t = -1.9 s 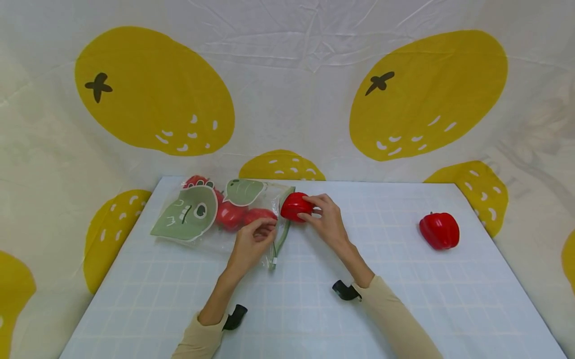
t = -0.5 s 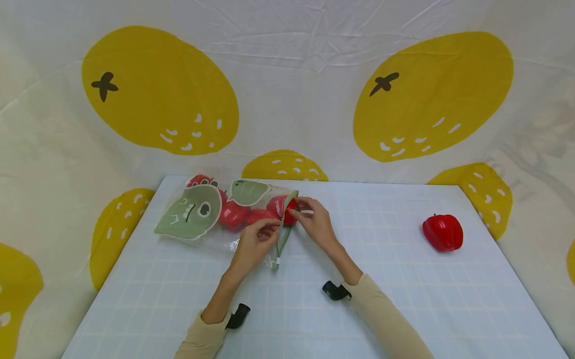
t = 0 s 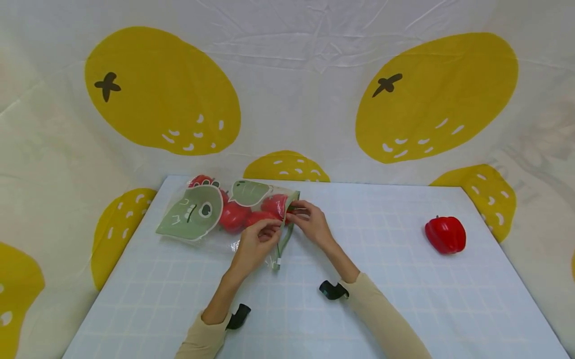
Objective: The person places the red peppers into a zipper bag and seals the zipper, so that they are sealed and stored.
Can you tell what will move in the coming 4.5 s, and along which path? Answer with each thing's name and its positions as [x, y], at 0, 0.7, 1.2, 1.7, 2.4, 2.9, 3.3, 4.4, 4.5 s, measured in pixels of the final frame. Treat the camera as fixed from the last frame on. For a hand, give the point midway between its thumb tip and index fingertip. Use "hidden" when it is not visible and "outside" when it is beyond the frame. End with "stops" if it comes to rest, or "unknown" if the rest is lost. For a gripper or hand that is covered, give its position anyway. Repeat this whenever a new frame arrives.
red bell pepper: [276, 207] [266, 204] [261, 203] stops
right hand: [288, 211] [281, 209] [277, 207] [284, 211] [306, 209] [326, 207] [346, 206] [393, 204] [398, 203]

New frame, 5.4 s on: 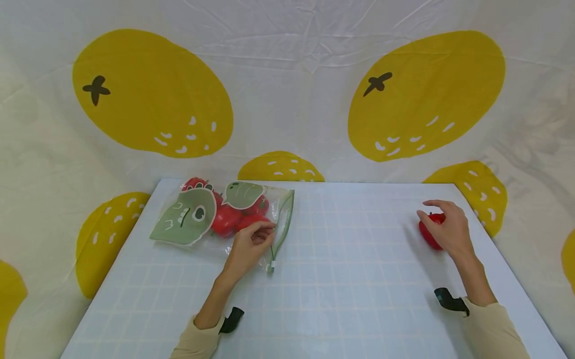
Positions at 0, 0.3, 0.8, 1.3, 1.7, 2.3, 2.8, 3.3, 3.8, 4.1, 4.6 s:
red bell pepper: [436, 230] [436, 230] [438, 233] [438, 237] [428, 237] [421, 239] [420, 240] [419, 240] [419, 241] [418, 242] [409, 235]
right hand: [425, 209] [428, 216] [437, 220] [444, 225] [443, 226] [432, 230] [427, 232] [426, 233] [425, 234] [424, 234] [417, 229]

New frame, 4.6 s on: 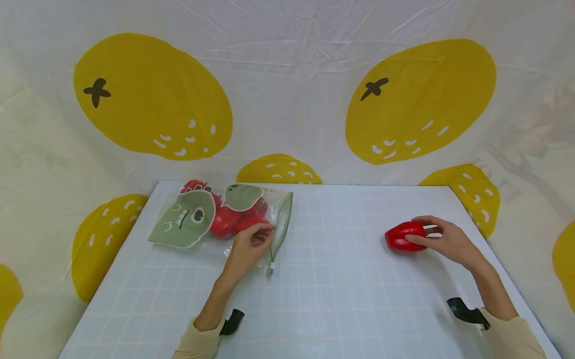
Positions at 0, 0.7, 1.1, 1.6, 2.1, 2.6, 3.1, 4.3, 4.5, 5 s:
red bell pepper: [406, 236] [388, 220] [375, 211] [353, 210] [334, 209] [315, 212] [294, 215] [267, 212] [265, 212] [261, 212]
right hand: [414, 230] [399, 214] [385, 208] [363, 205] [341, 205] [322, 207] [298, 209] [280, 209] [276, 210] [271, 211]

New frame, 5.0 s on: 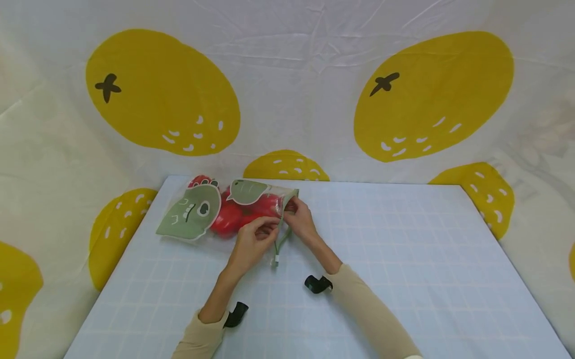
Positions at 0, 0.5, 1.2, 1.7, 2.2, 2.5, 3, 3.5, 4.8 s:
left hand: [278, 229] [278, 229] [279, 229] [273, 232] [268, 247] [267, 256] [266, 273] [275, 279] [279, 270]
right hand: [277, 207] [273, 207] [287, 211] [297, 213] [301, 222] [300, 230] [293, 248] [284, 262] [275, 263]

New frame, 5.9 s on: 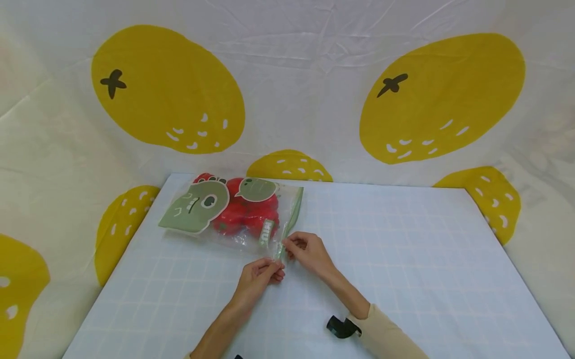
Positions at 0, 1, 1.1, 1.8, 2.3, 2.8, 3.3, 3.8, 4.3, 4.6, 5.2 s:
right hand: [282, 246] [286, 225] [286, 224] [286, 213] [288, 204] [290, 196] [292, 186] [294, 179] [296, 177] [296, 183] [303, 193]

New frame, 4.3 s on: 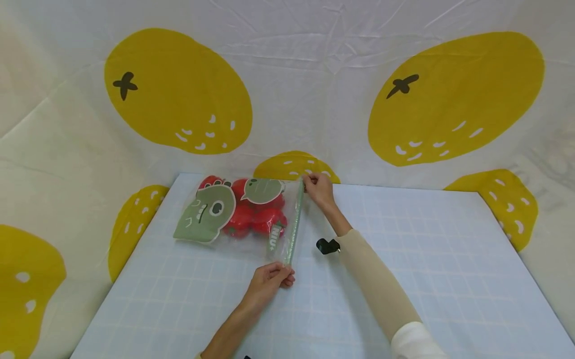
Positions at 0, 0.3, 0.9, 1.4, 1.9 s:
left hand: [292, 273] [292, 275] [287, 273] [274, 258] [260, 247]
right hand: [303, 178] [303, 184] [310, 195] [321, 202] [340, 208]

